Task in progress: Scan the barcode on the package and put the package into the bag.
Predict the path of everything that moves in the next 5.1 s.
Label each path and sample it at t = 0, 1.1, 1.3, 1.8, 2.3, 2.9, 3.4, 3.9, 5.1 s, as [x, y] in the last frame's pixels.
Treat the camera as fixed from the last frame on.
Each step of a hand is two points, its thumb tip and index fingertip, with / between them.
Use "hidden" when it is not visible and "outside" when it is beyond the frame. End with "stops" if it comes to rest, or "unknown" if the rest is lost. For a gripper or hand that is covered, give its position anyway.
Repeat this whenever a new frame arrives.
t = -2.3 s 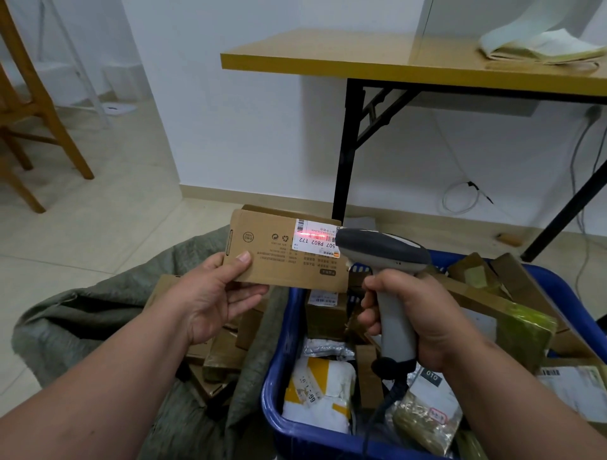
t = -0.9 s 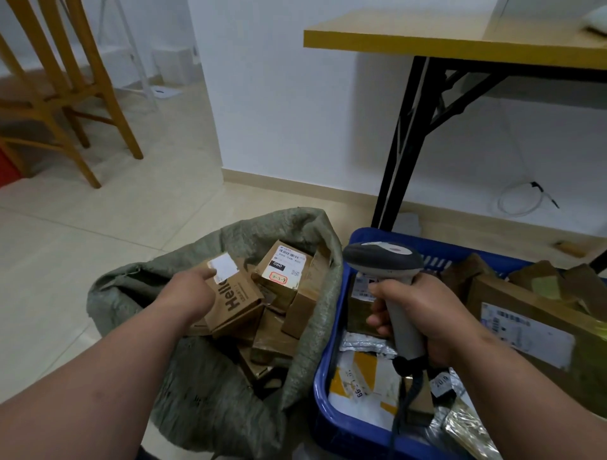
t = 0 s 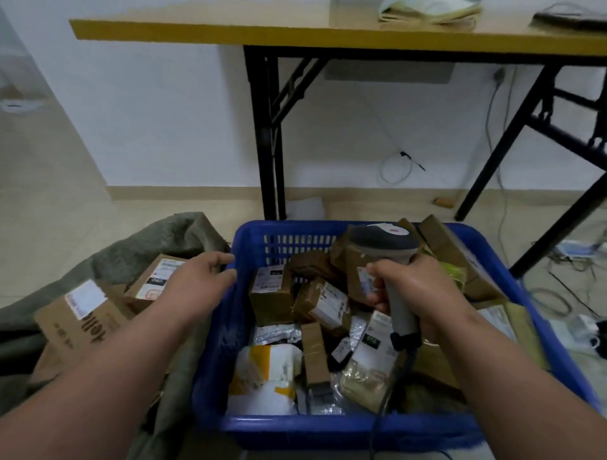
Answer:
gray handheld barcode scanner: [391, 266] [443, 271] [442, 272] [434, 266] [440, 245] [420, 242] [309, 255] [279, 268] [226, 272]
wide flat box with blue-marked label: [379, 280] [399, 283] [395, 286] [379, 285] [376, 283] [275, 233] [225, 269] [202, 284] [85, 291]
left hand: [233, 266]/[234, 251] [353, 296]/[354, 293] [338, 294]/[341, 292] [351, 301]/[353, 297] [341, 291]/[342, 290] [256, 243]/[239, 229] [195, 241]/[185, 224] [166, 253]/[162, 237] [14, 308]/[27, 297]
right hand: [367, 269]/[371, 272] [439, 280]/[453, 257] [436, 286]/[449, 264] [423, 284]/[436, 257] [417, 253]/[436, 236] [391, 241]/[391, 242] [307, 285]/[306, 271] [284, 298]/[288, 286] [216, 295]/[221, 286]

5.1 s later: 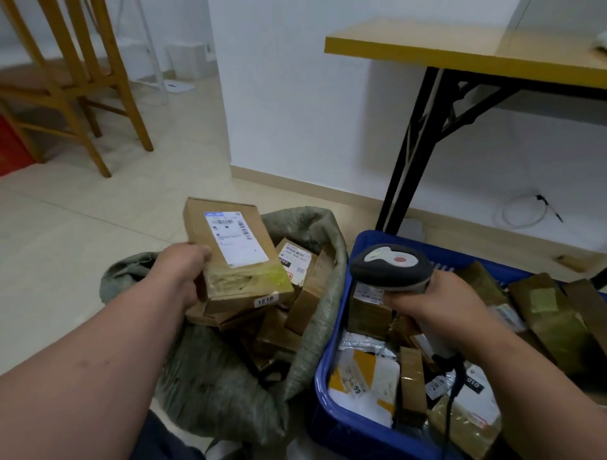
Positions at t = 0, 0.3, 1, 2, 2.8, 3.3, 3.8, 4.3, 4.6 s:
gray handheld barcode scanner: [396, 280] [375, 279] [393, 278] [536, 338] [589, 351] [601, 334] [546, 298] [497, 263] [476, 265]
wide flat box with blue-marked label: [235, 254] [262, 285] [274, 281] [265, 268] stops
thick yellow-taped box with red sticker: [469, 410] [469, 410] [469, 410] [469, 410] [483, 397] [486, 337] [477, 291] [413, 263] [377, 258]
left hand: [207, 255]/[215, 248] [243, 260]/[241, 250] [260, 254]/[261, 239] [432, 339]/[425, 334] [497, 459]/[462, 376] [495, 376]/[452, 296] [506, 333]/[458, 281] [410, 286]/[378, 244] [378, 287]/[357, 236]
right hand: [382, 298]/[388, 291] [362, 301]/[367, 292] [377, 296]/[384, 290] [511, 338]/[518, 339] [561, 341]/[566, 351] [570, 324]/[576, 331] [519, 289]/[510, 284] [469, 263]/[469, 255] [444, 275]/[446, 275]

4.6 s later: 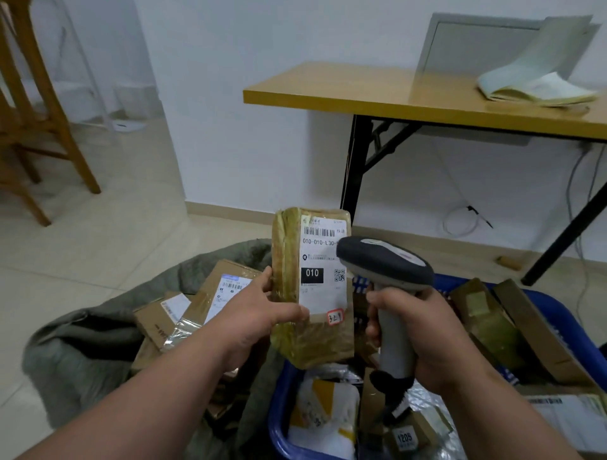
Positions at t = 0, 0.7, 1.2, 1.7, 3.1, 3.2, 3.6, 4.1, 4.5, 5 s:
gray handheld barcode scanner: [389, 286] [389, 284] [379, 286] [320, 296] [290, 281] [288, 282] [291, 255] [309, 170] [334, 220] [340, 238]
thick yellow-taped box with red sticker: [313, 286] [311, 290] [292, 288] [205, 285] [257, 284] stops
gray-green woven sack: [152, 356] [152, 356] [152, 356] [152, 356] [166, 348] [166, 351] [159, 333] [105, 289] [182, 328] [192, 337]
left hand: [310, 318]/[294, 267] [307, 323]/[297, 278] [288, 318]/[279, 280] [197, 280]/[179, 276] [97, 327]/[89, 330] [89, 334]/[85, 341] [71, 274]/[84, 242] [14, 123]/[14, 85] [38, 272]/[54, 253] [150, 280]/[133, 241]
right hand: [363, 299]/[365, 299] [359, 296]/[369, 306] [354, 292]/[356, 294] [300, 308]/[302, 307] [274, 283]/[280, 283] [272, 287]/[279, 285] [276, 258]/[277, 259] [293, 173]/[300, 170] [317, 221]/[329, 219] [325, 242]/[334, 245]

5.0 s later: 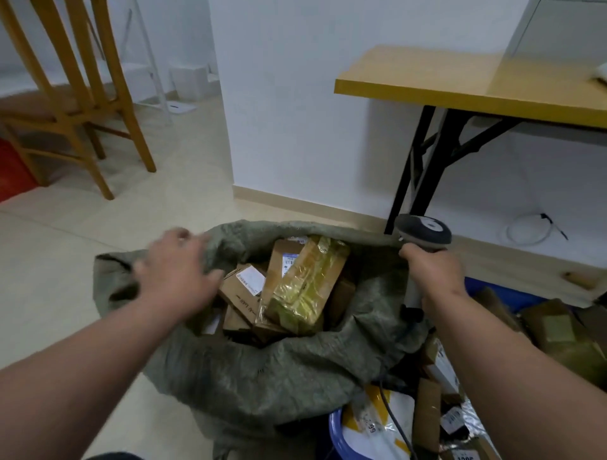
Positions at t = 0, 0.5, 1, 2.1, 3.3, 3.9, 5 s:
gray handheld barcode scanner: [420, 245] [432, 253] [433, 265] [437, 295] [557, 338] [558, 334] [570, 349]
long narrow yellow-taped box: [498, 311] [498, 311] [498, 311] [498, 311] [500, 319] [487, 319] [430, 288]
gray-green woven sack: [266, 332] [275, 329] [273, 340] [274, 355] stops
left hand: [224, 269]/[209, 229] [270, 397]/[288, 325] [289, 316]/[279, 316] [316, 285]/[304, 255] [499, 317]/[480, 298] [512, 303]/[473, 296] [365, 255]/[365, 293]
right hand: [401, 247]/[413, 251] [411, 258]/[422, 260] [415, 270]/[422, 276] [415, 295]/[423, 297] [538, 326]/[537, 327] [542, 322]/[537, 324] [535, 360]/[534, 353]

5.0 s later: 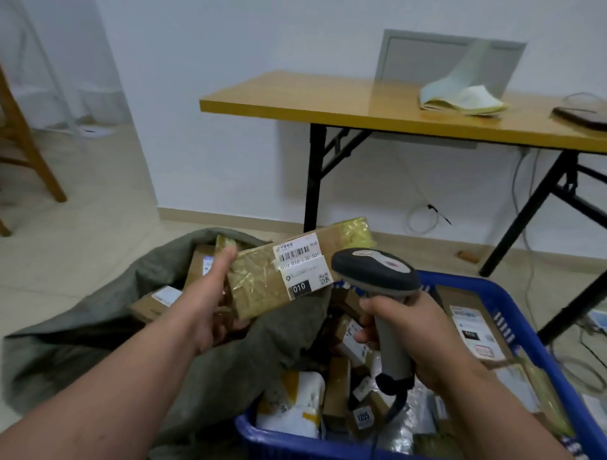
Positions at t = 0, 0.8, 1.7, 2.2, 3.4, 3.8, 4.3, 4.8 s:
gray handheld barcode scanner: [381, 292] [318, 291] [246, 294] [203, 310] [230, 309] [303, 297] [415, 318] [405, 309]
long narrow yellow-taped box: [299, 267] [259, 276] [52, 300] [77, 336] [169, 373] stops
left hand: [236, 246]/[246, 280] [192, 253]/[209, 286] [45, 291]/outside [93, 343]/[50, 305] [155, 330]/[165, 324] [196, 288]/[203, 282] [326, 292]/[327, 281] [357, 311]/[357, 289]
right hand: [360, 305]/[362, 301] [304, 314]/[305, 323] [236, 315]/[237, 316] [197, 329]/[200, 327] [219, 325]/[222, 323] [290, 306]/[292, 313] [394, 316]/[396, 320] [389, 303]/[393, 307]

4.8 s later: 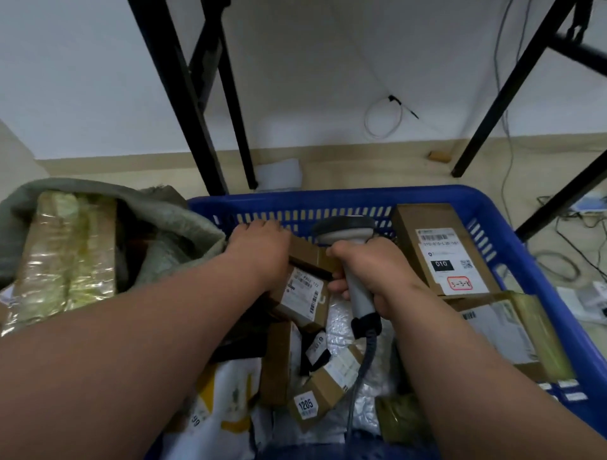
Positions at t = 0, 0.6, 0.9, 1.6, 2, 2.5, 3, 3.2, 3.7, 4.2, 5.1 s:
gray handheld barcode scanner: [351, 254] [369, 248] [394, 232] [174, 305] [34, 342] outside outside outside outside outside outside
slim brown box with white and green label: [305, 254] [321, 252] [306, 222] [69, 209] outside outside outside outside outside outside outside
gray-green woven sack: [109, 251] [109, 251] [109, 251] [109, 251] [109, 251] [109, 251] [109, 251] [109, 251] [109, 251] [109, 251] [41, 368]
left hand: [289, 265]/[288, 233] [296, 250]/[300, 230] [298, 187]/[271, 184] outside/[28, 268] outside outside outside outside outside outside outside
right hand: [327, 251]/[334, 254] [346, 243]/[350, 249] [368, 228]/[371, 235] [112, 310]/[123, 328] outside outside outside outside outside outside outside

